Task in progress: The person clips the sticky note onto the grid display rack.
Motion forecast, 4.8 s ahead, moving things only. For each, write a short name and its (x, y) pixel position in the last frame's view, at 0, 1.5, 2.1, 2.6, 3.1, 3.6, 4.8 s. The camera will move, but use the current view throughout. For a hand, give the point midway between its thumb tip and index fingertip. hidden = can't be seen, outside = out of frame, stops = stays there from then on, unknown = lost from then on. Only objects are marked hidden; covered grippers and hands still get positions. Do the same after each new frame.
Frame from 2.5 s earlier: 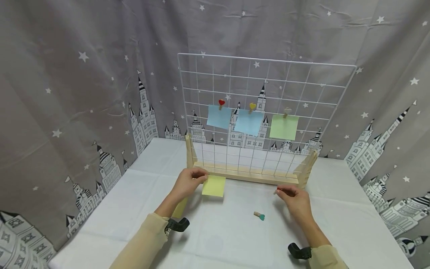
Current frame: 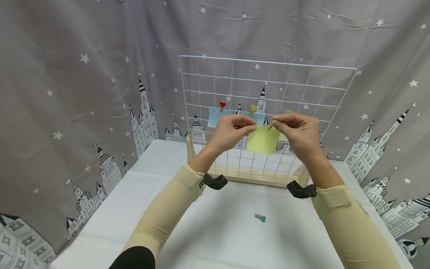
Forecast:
yellow sticky note: (263, 140) (315, 141) (316, 137) (315, 137) (314, 137) stops
wooden clip with red heart: (271, 126) (327, 124) (324, 122) (320, 123) stops
left hand: (248, 127) (299, 129) (301, 125) (301, 125) (299, 126) (299, 126) (296, 127)
right hand: (264, 121) (321, 119) (317, 117) (314, 118) (311, 119) stops

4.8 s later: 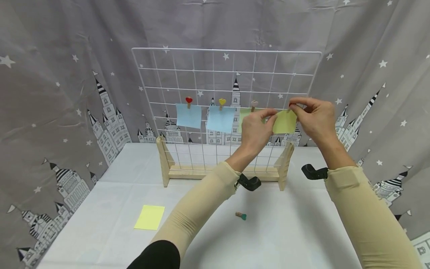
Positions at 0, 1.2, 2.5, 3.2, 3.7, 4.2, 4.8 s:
left hand: (269, 114) (264, 121) (235, 137) (217, 146) (202, 159) (176, 171) (160, 181)
right hand: (280, 104) (285, 106) (277, 135) (264, 154) (255, 170) (249, 184) (240, 194)

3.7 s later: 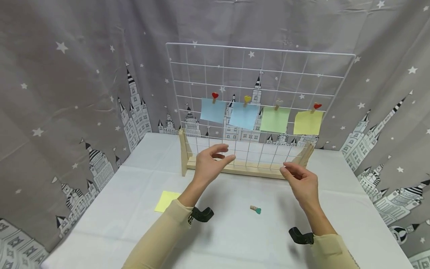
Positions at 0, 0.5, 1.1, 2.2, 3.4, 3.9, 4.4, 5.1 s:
left hand: (224, 151) (198, 161) (181, 169) (154, 184) (158, 191) (158, 194) stops
right hand: (274, 166) (266, 179) (257, 189) (251, 203) (250, 210) stops

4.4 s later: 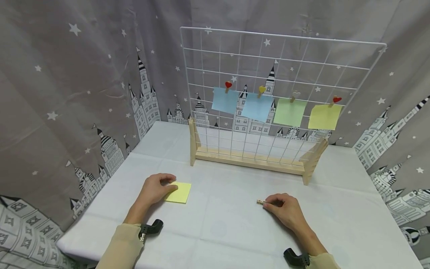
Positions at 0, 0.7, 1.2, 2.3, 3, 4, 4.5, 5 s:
yellow sticky note: (178, 192) (178, 192) (176, 193) (180, 185) (193, 171) (198, 142) (197, 130) (198, 117)
wooden clip with green heart: (262, 203) (262, 203) (263, 198) (269, 183) (265, 165) (252, 136) (236, 120) (221, 102)
left hand: (168, 182) (168, 185) (167, 184) (171, 175) (183, 159) (185, 130) (185, 117) (184, 106)
right hand: (257, 204) (257, 204) (258, 199) (263, 181) (259, 162) (246, 134) (231, 116) (215, 98)

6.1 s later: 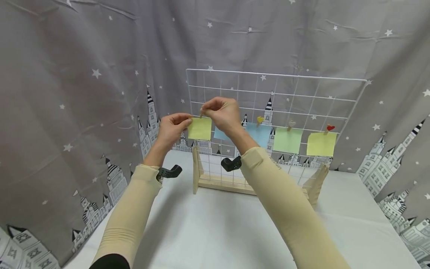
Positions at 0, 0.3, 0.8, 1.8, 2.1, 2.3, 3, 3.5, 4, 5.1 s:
left hand: (184, 119) (184, 118) (185, 117) (184, 117) (183, 117) (183, 117) (184, 117) (184, 118) (184, 123) (188, 148)
right hand: (194, 109) (192, 109) (194, 111) (196, 116) (195, 116) (195, 116) (196, 115) (190, 111) (195, 117) (264, 168)

